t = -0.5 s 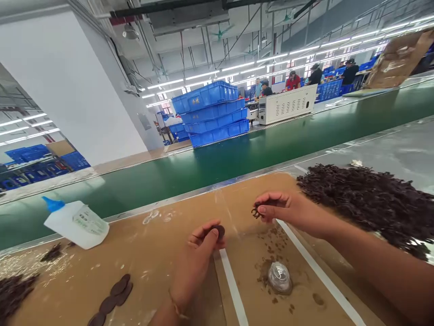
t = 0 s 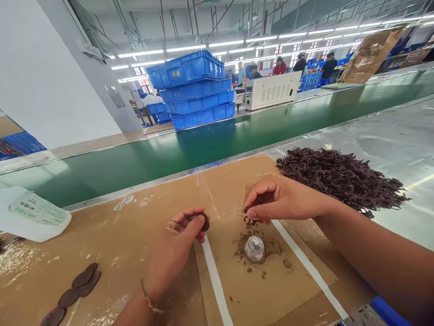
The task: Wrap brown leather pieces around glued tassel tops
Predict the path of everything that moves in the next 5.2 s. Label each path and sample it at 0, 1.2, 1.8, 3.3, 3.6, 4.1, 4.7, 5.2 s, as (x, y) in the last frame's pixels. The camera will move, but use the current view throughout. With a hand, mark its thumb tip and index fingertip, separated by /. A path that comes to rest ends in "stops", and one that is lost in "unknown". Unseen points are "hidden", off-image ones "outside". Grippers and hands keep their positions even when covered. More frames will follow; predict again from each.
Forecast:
brown oval flat piece: (203, 222) (211, 218) (212, 218) (215, 219) (227, 225) (227, 228) (229, 230) (230, 232)
small brown tassel-like piece: (249, 219) (250, 240) hidden (241, 205) (235, 217) (232, 224) stops
left hand: (205, 213)/(202, 210) (223, 225)/(214, 206) (223, 227)/(213, 206) (222, 225)/(214, 206) (234, 235)/(228, 209) (235, 240)/(229, 214) (238, 239)/(232, 214) (241, 241)/(236, 230)
right hand: (247, 218)/(247, 216) (253, 249)/(251, 250) (246, 231)/(248, 233) (234, 202)/(234, 206) (230, 208)/(229, 212) (231, 221)/(228, 221) (233, 231)/(230, 228) (226, 230)/(228, 232)

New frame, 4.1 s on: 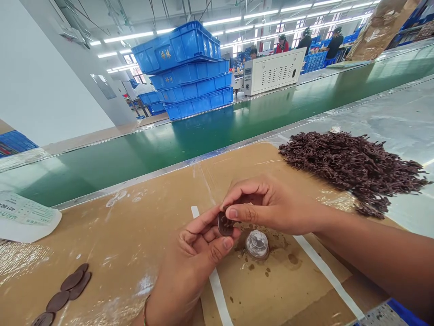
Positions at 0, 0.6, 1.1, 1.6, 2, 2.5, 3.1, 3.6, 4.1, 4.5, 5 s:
brown oval flat piece: (224, 225) (226, 227) (228, 230) (230, 231) (230, 240) (228, 246) stops
small brown tassel-like piece: (229, 220) (227, 223) (225, 220) (226, 218) (225, 224) (223, 227) stops
left hand: (233, 239)/(226, 208) (237, 237)/(229, 208) (240, 240)/(235, 226) (241, 239)/(236, 220) (237, 235)/(234, 241) (236, 238)/(224, 245) (240, 237)/(227, 245) (238, 238)/(226, 241) (240, 239)/(227, 245) stops
right hand: (227, 217)/(224, 216) (230, 229)/(227, 225) (222, 229)/(225, 230) (222, 235)/(226, 233) (224, 240)/(229, 245) (222, 247)/(230, 252) (221, 246)/(229, 252) (221, 246)/(230, 253) (221, 250)/(230, 254) (219, 248)/(230, 254) (223, 250)/(231, 253)

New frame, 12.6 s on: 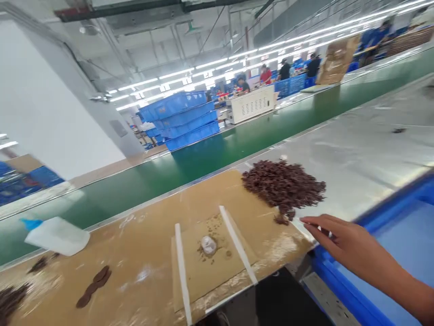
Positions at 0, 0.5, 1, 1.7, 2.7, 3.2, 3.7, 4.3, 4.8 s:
brown oval flat piece: (83, 302) (83, 299) (89, 289) (184, 218) (189, 220) (189, 220) (187, 217) (179, 221) (188, 222)
small brown tassel-like piece: hidden hidden (240, 192) (207, 214) (205, 239) (204, 240) (202, 212) (200, 208) (197, 211)

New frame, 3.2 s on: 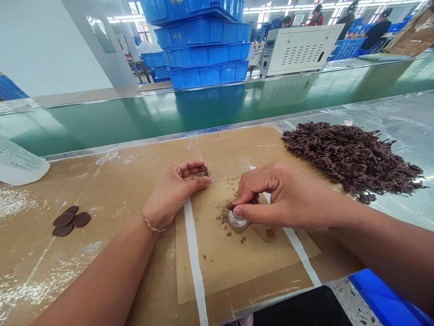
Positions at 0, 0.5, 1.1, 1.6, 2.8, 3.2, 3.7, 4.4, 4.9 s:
brown oval flat piece: (205, 171) (211, 160) (196, 164) (229, 168) (235, 157) (233, 156) (232, 157) (230, 164) (235, 161)
small brown tassel-like piece: (231, 207) (243, 158) (244, 148) (239, 153) (236, 162) (234, 164) (233, 166) (232, 171) (231, 169)
left hand: (218, 178)/(206, 165) (218, 171)/(210, 155) (195, 155)/(209, 171) (233, 185)/(230, 158) (227, 181)/(222, 157) (226, 182)/(223, 158) (227, 181)/(222, 159) (228, 184)/(221, 163) (231, 183)/(222, 164)
right hand: (239, 211)/(243, 219) (242, 161)/(246, 159) (250, 148)/(246, 147) (246, 150)/(241, 151) (239, 174)/(237, 163) (237, 174)/(234, 165) (237, 175)/(235, 166) (234, 180)/(233, 175) (230, 180)/(232, 186)

